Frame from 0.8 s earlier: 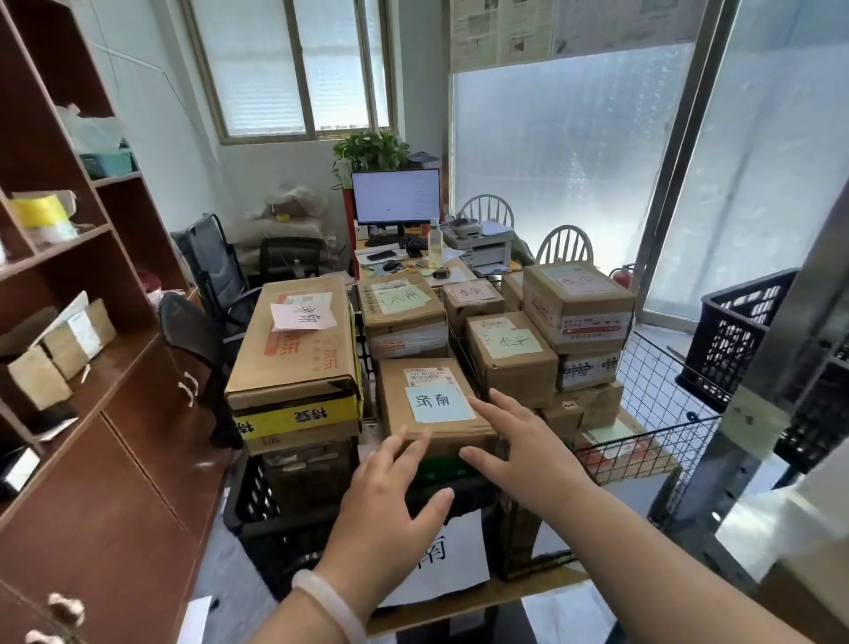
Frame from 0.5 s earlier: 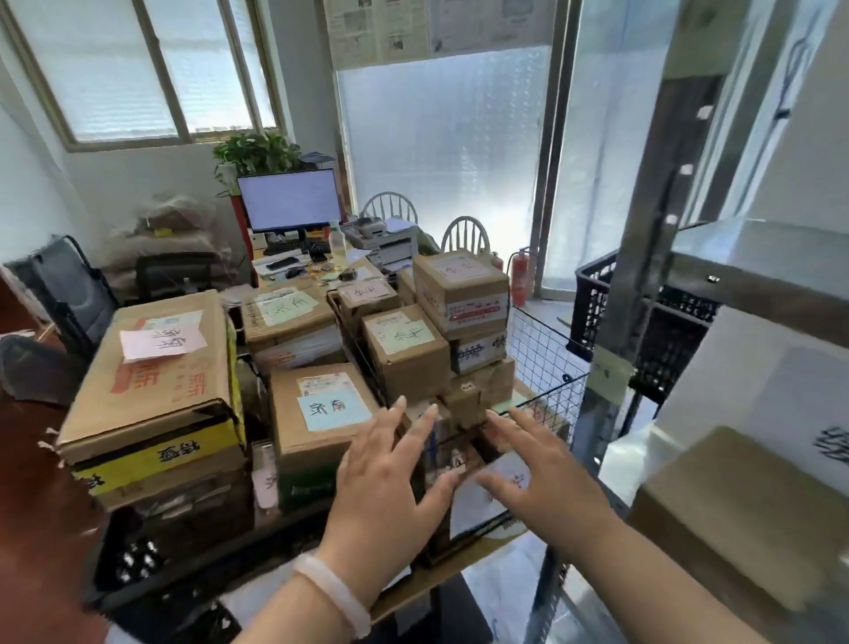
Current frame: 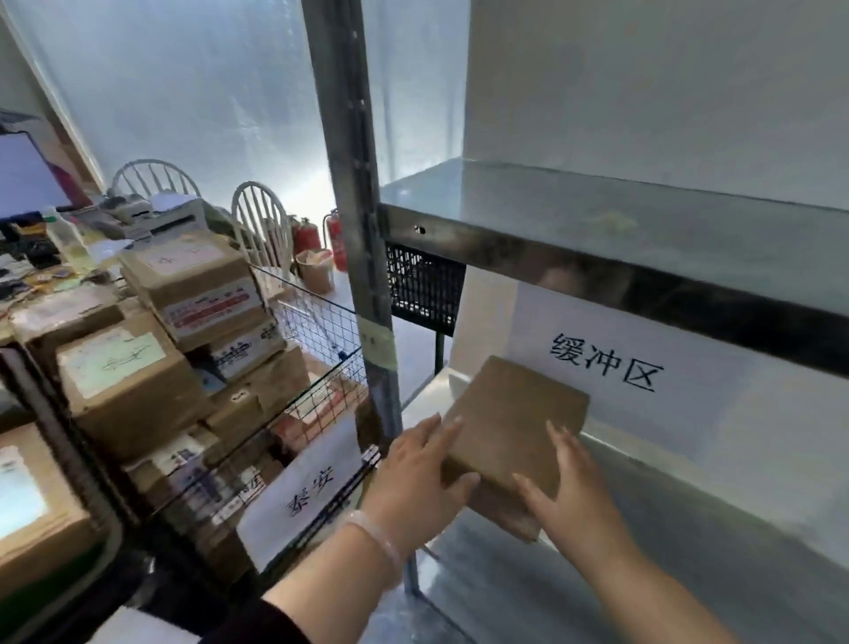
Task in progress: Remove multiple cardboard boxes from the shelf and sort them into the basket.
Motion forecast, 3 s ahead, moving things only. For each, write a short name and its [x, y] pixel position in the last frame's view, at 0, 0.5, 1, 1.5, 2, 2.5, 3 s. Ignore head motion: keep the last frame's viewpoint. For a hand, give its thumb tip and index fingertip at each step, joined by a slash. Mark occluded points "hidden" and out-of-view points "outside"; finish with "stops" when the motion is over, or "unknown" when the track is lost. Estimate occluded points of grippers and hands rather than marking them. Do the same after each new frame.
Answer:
brown cardboard box with pink note and shipping label: [515, 438] [522, 450] [528, 438] [435, 429] [324, 451] [141, 459] outside
left hand: [475, 471]/[462, 409] [509, 468]/[477, 421] [526, 480]/[474, 424] [422, 476]/[380, 419] [295, 538]/[206, 458] outside outside
right hand: [510, 476]/[546, 417] [582, 468]/[571, 467] [575, 468]/[566, 435] [509, 469]/[489, 434] [390, 485]/[388, 416] [225, 477]/[222, 394] outside

